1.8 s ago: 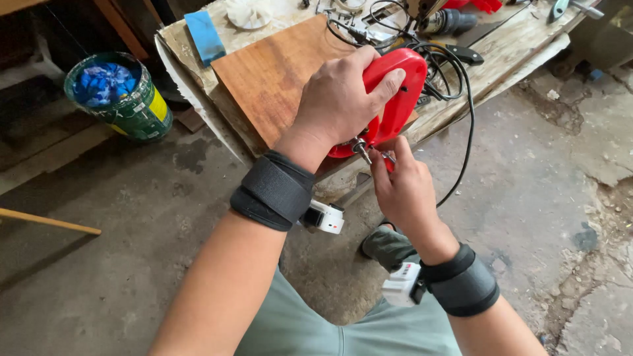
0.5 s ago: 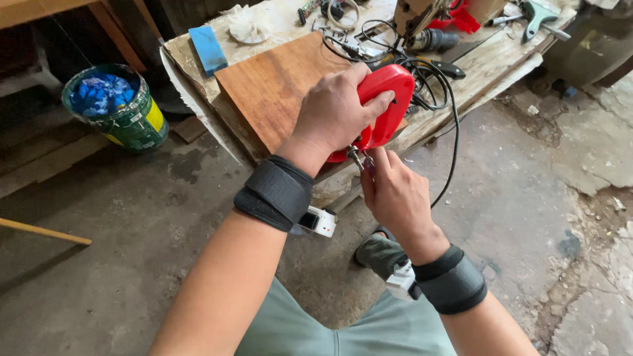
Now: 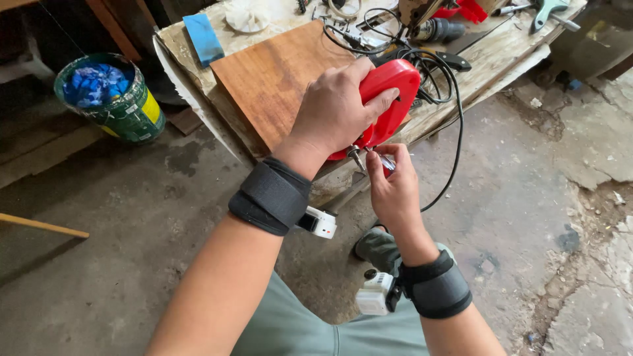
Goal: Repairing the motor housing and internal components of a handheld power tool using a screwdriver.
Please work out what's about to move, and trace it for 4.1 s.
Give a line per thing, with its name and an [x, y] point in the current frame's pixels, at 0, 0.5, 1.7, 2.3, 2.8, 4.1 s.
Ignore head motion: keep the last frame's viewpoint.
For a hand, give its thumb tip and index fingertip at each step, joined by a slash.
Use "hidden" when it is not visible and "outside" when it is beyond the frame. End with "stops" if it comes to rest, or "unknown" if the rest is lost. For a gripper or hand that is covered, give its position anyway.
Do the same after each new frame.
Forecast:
small screwdriver with red and purple handle: [384, 162] [373, 170] [377, 167] [378, 167] [370, 162] [377, 163]
right hand: [369, 154]/[381, 151] [366, 169]/[371, 155] [369, 167]/[380, 154] [367, 159]/[374, 151] [363, 167]/[372, 158] [365, 151]/[374, 153]

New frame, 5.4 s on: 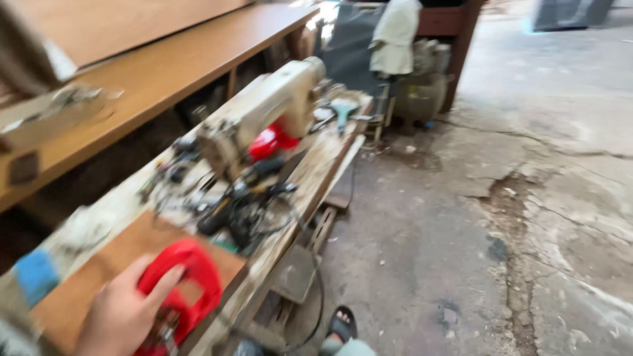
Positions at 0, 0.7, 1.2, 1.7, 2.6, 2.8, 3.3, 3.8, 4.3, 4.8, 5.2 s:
red power tool motor housing with black cord: [178, 295] [175, 291] [190, 285] [192, 288] [176, 322] [159, 338] [152, 349] [164, 350] outside [85, 340] [98, 330]
small screwdriver with red and purple handle: hidden [252, 340] [241, 324] [243, 323] [227, 312] [227, 320] outside outside outside outside outside
left hand: [178, 270]/[170, 265] [182, 261]/[175, 262] [192, 255]/[184, 251] [194, 259]/[184, 256] [163, 336]/[156, 303] outside/[132, 324] outside outside outside outside/[82, 350] outside/[44, 339]

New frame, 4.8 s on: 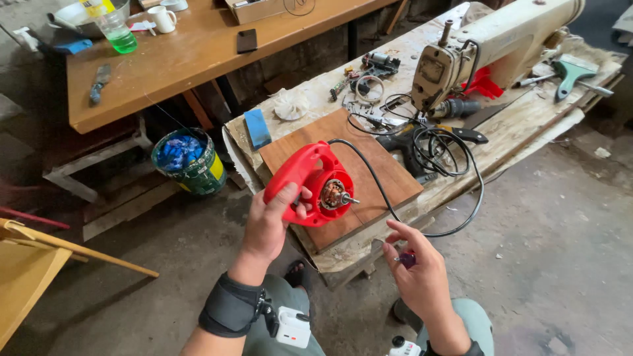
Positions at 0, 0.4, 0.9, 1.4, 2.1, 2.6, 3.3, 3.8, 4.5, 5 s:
red power tool motor housing with black cord: [313, 185] [301, 184] [329, 189] [332, 181] [333, 186] [334, 187] [334, 178] [334, 175] [330, 173] [332, 181]
small screwdriver with red and purple handle: [404, 259] [373, 238] [364, 216] [369, 216] [361, 162] [348, 174] [346, 166] [348, 173] [393, 177] [391, 153]
left hand: [293, 188]/[306, 191] [261, 179]/[268, 173] [304, 180]/[289, 164] [355, 202]/[331, 161] [361, 203]/[331, 161] [360, 198]/[327, 156] [358, 196]/[325, 145] [355, 201]/[337, 155] [307, 155]/[293, 149] [304, 161]/[290, 154]
right hand: [386, 247]/[391, 222] [352, 234]/[367, 194] [340, 223]/[361, 169] [347, 222]/[357, 185] [353, 162]/[357, 149] [344, 168]/[343, 154] [348, 162]/[347, 151] [350, 171]/[352, 159] [381, 175]/[381, 160] [394, 158]/[404, 144]

